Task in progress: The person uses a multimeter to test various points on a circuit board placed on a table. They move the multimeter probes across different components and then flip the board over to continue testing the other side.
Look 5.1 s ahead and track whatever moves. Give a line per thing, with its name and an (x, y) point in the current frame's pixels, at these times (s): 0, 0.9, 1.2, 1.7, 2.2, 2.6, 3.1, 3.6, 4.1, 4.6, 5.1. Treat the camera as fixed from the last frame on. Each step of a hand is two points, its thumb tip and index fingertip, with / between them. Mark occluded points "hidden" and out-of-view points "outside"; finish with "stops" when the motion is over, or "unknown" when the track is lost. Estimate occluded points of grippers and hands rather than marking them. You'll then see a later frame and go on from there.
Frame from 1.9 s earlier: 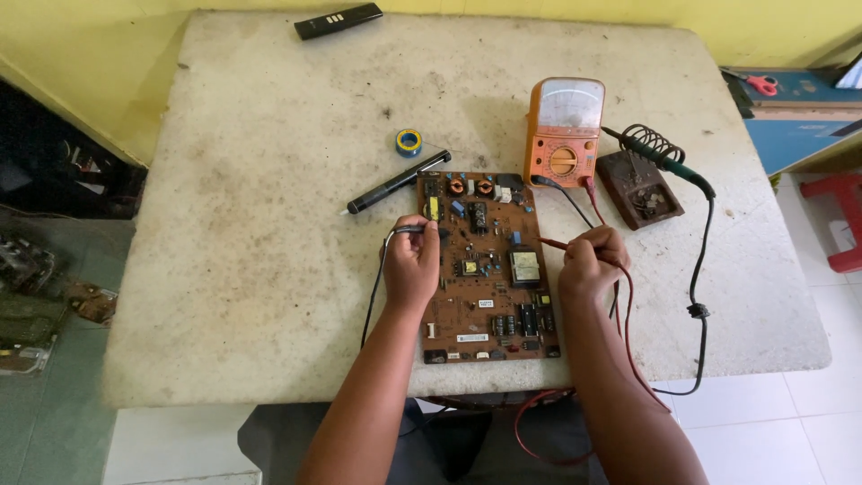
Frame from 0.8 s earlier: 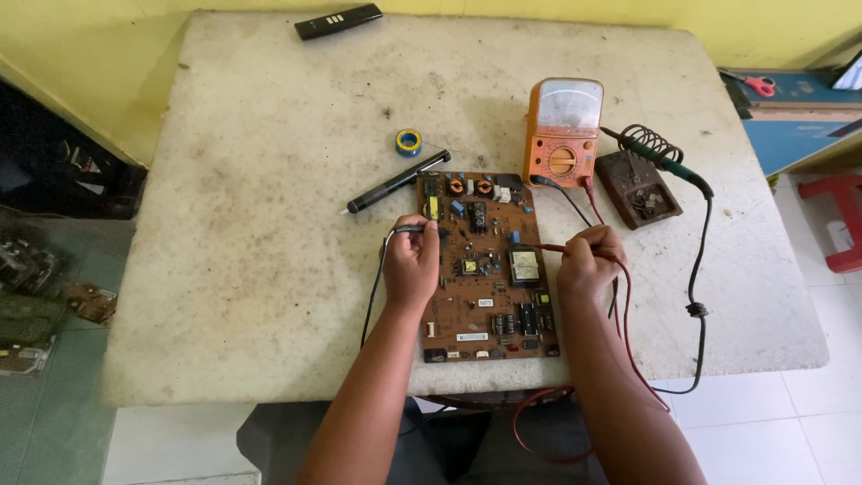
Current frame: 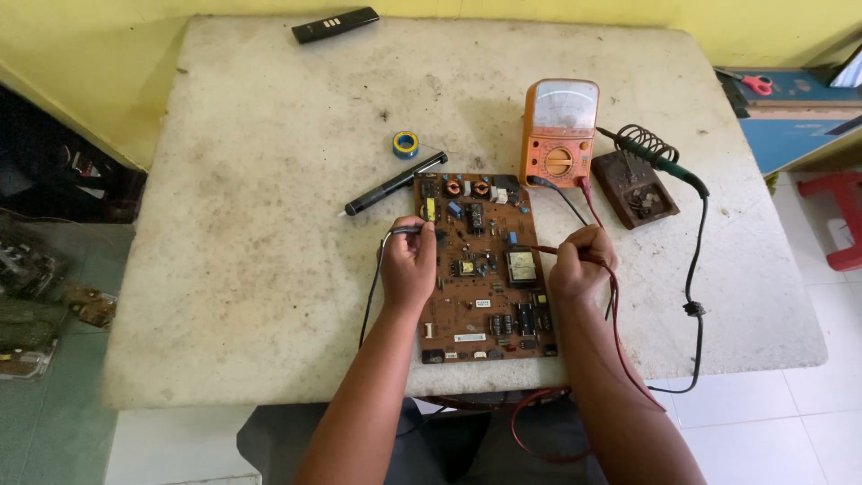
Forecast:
red multimeter probe: (552, 251) (552, 243) (551, 241) (535, 227) stops
right hand: (571, 251)/(572, 253) (563, 236)/(581, 224) (558, 234)/(563, 231) (534, 231)/(542, 227) (524, 230)/(533, 222) stops

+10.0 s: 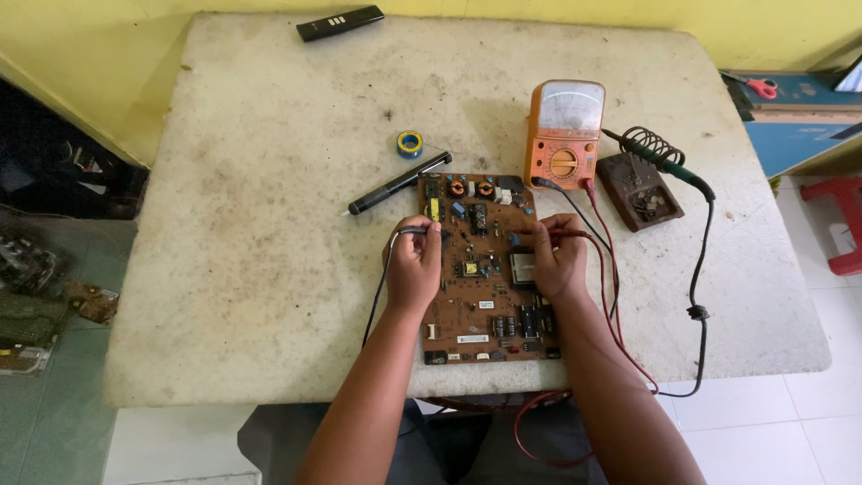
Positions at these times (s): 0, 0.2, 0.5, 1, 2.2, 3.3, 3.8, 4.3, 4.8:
right hand: (536, 222)/(544, 227) (539, 221)/(546, 227) (537, 221)/(546, 227) (542, 222)/(549, 227) (519, 231)/(531, 234) stops

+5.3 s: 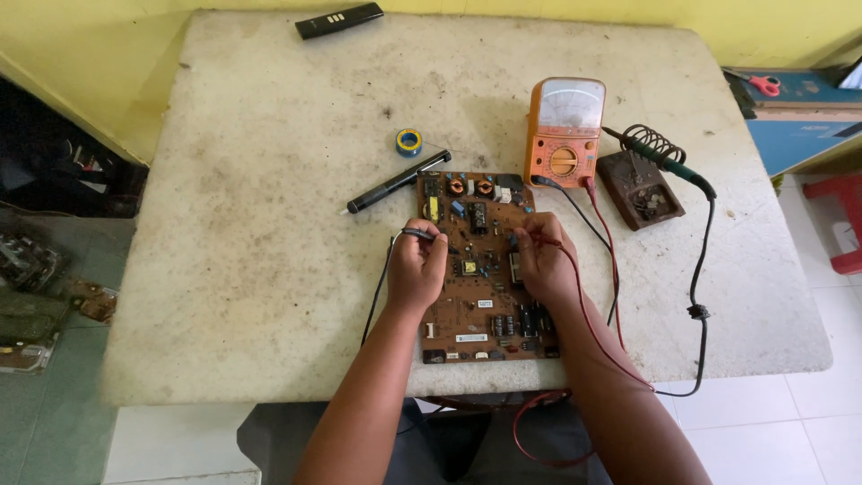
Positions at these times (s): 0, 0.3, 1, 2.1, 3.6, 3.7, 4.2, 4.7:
red multimeter probe: (529, 234) (529, 235) (549, 235) (542, 246) (543, 241) (544, 242) (548, 261) (546, 262)
right hand: (518, 229)/(529, 231) (518, 229)/(529, 231) (545, 226)/(549, 230) (531, 236)/(535, 243) (531, 234)/(530, 241) (531, 234)/(531, 241) (532, 253)/(535, 257) (528, 256)/(532, 258)

